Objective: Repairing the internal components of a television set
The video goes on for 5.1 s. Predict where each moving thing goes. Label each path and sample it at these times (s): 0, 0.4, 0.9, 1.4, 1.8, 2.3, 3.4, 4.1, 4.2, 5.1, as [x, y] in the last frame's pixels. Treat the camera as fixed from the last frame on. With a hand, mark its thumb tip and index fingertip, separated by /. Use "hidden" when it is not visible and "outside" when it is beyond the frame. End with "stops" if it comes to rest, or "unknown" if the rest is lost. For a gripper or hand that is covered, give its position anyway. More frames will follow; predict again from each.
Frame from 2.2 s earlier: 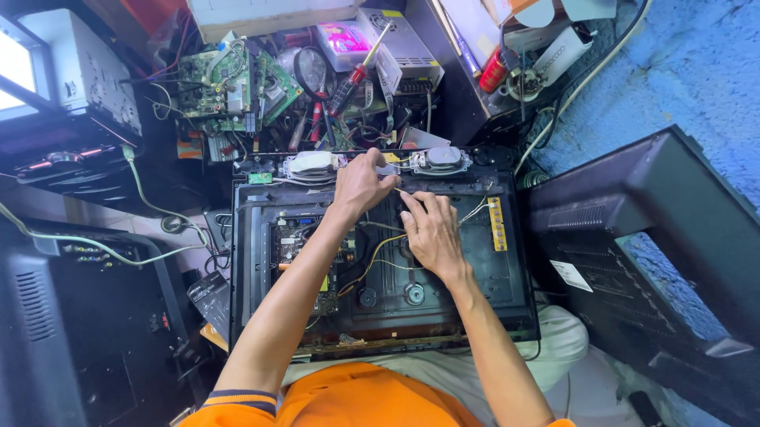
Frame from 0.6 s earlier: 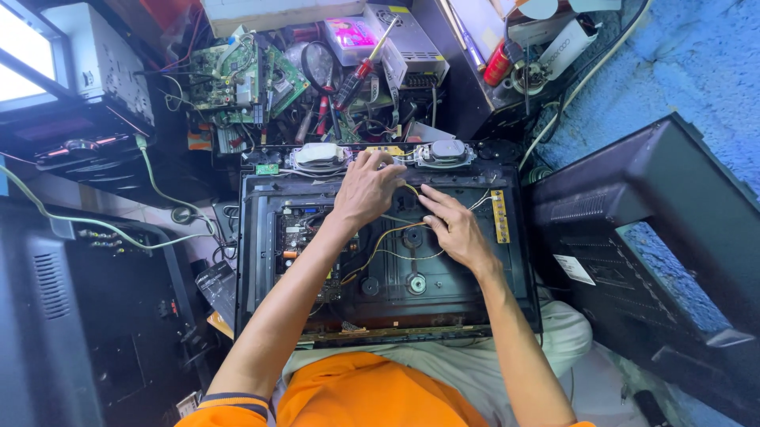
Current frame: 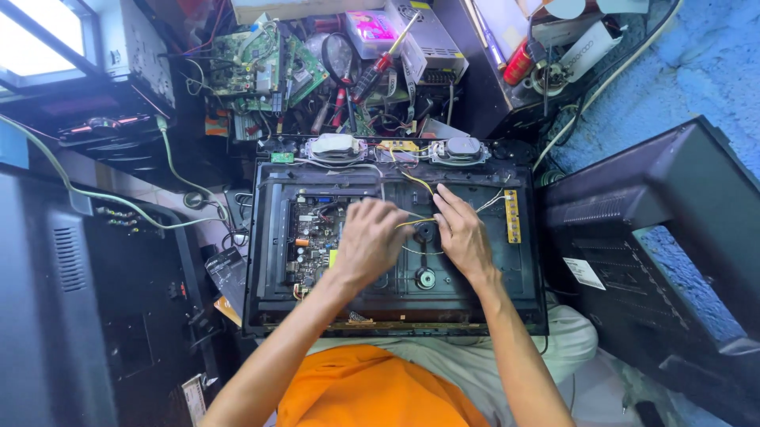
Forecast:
left hand: [411, 226]/[407, 216] [411, 250]/[404, 231] [414, 249]/[407, 233] [420, 201]/[403, 193] [419, 193]/[406, 173] [389, 181]/[400, 166] [390, 185]/[403, 170] [394, 186]/[410, 164] stops
right hand: [436, 215]/[433, 195] [431, 248]/[431, 225] [448, 253]/[449, 231] [427, 251]/[431, 227] [425, 248]/[430, 224] [435, 244]/[427, 213] [439, 225]/[439, 201] [406, 192]/[409, 171] stops

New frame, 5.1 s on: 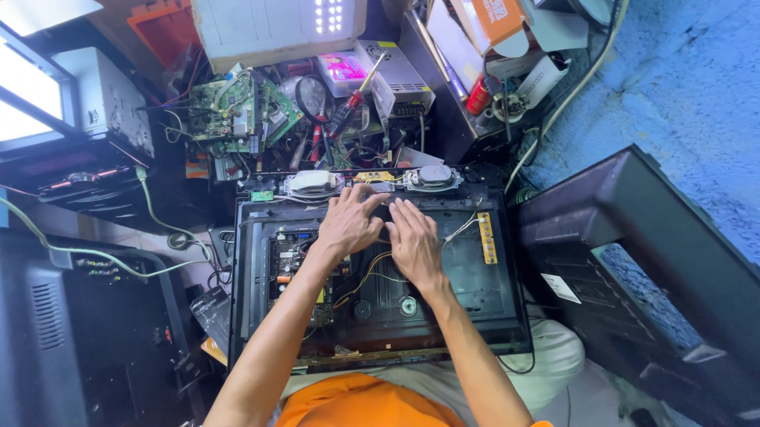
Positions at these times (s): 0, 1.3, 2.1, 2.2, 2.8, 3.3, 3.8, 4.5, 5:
left hand: [374, 220]/[386, 199] [390, 284]/[391, 260] [411, 278]/[410, 254] [425, 270]/[426, 246] [483, 274]/[487, 253] [534, 259]/[538, 234] [556, 319]/[561, 306] [560, 304]/[559, 281] [549, 284]/[537, 253]
right hand: [386, 224]/[390, 204] [405, 298]/[417, 269] [461, 307]/[472, 285] [469, 304]/[486, 286] [509, 294]/[521, 280] [560, 331]/[565, 324] [566, 354]/[581, 360] [574, 340]/[605, 343] [584, 319]/[598, 328]

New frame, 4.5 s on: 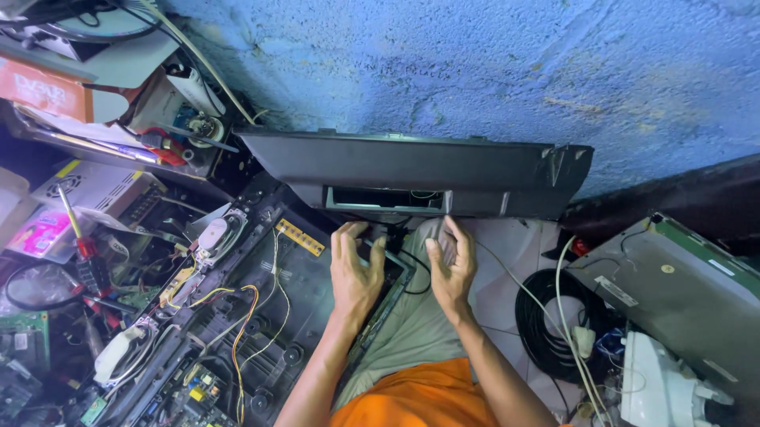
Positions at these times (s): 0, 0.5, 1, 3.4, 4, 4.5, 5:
black plastic TV back cover: [416, 176] [416, 176] [484, 135] [427, 124] [438, 142] [445, 131] [440, 139]
black power cord with white connector: [423, 275] [423, 275] [423, 275] [447, 283] [450, 293] [447, 276] [349, 289]
left hand: [384, 237]/[365, 223] [369, 226]/[341, 212] [370, 236]/[325, 216] [433, 322]/[429, 310] [439, 318]/[431, 317] [444, 284]/[431, 290] [369, 288]/[396, 294]
right hand: [428, 239]/[447, 218] [428, 209]/[441, 205] [497, 212]/[516, 212] [611, 141]/[613, 145] [535, 150]/[553, 155] [527, 161]/[539, 164] [497, 176]/[514, 171]

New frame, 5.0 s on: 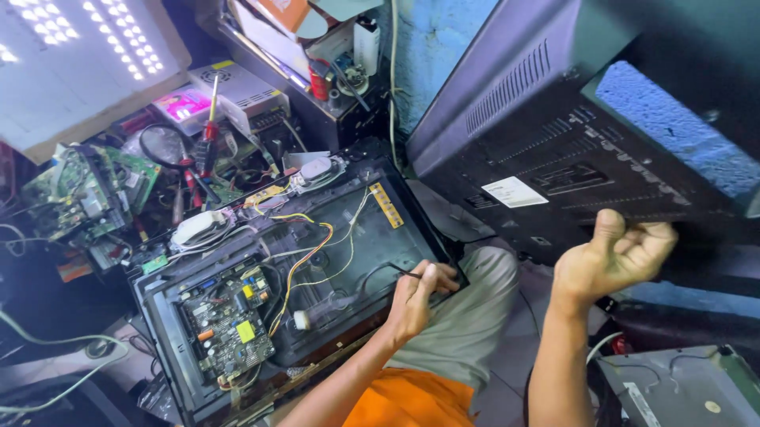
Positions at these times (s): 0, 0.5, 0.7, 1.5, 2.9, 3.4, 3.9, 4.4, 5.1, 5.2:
black plastic TV back cover: [606, 148] [593, 143] [589, 144] [605, 167] [622, 136] [570, 127] [564, 128] [470, 119] [471, 105] [469, 107]
black power cord with white connector: [392, 269] [394, 309] [406, 309] [415, 239] [397, 278] [403, 309] [348, 301] [298, 318] [322, 308] [322, 310]
left hand: [432, 266]/[449, 285] [443, 289]/[450, 293] [457, 286]/[466, 285] [456, 217]/[478, 215] [401, 329]/[427, 293] [404, 379]/[424, 337] [376, 340]/[373, 305] [272, 265]/[242, 234] [271, 236]/[264, 205] [266, 237]/[260, 206]
right hand: [613, 214]/[633, 214] [572, 196]/[587, 198] [566, 200]/[578, 200] [581, 215]/[595, 220] [721, 194]/[745, 200] [700, 145]/[732, 126] [709, 130]/[727, 127] [533, 137]/[566, 113] [598, 175]/[659, 130] [688, 222]/[739, 230]

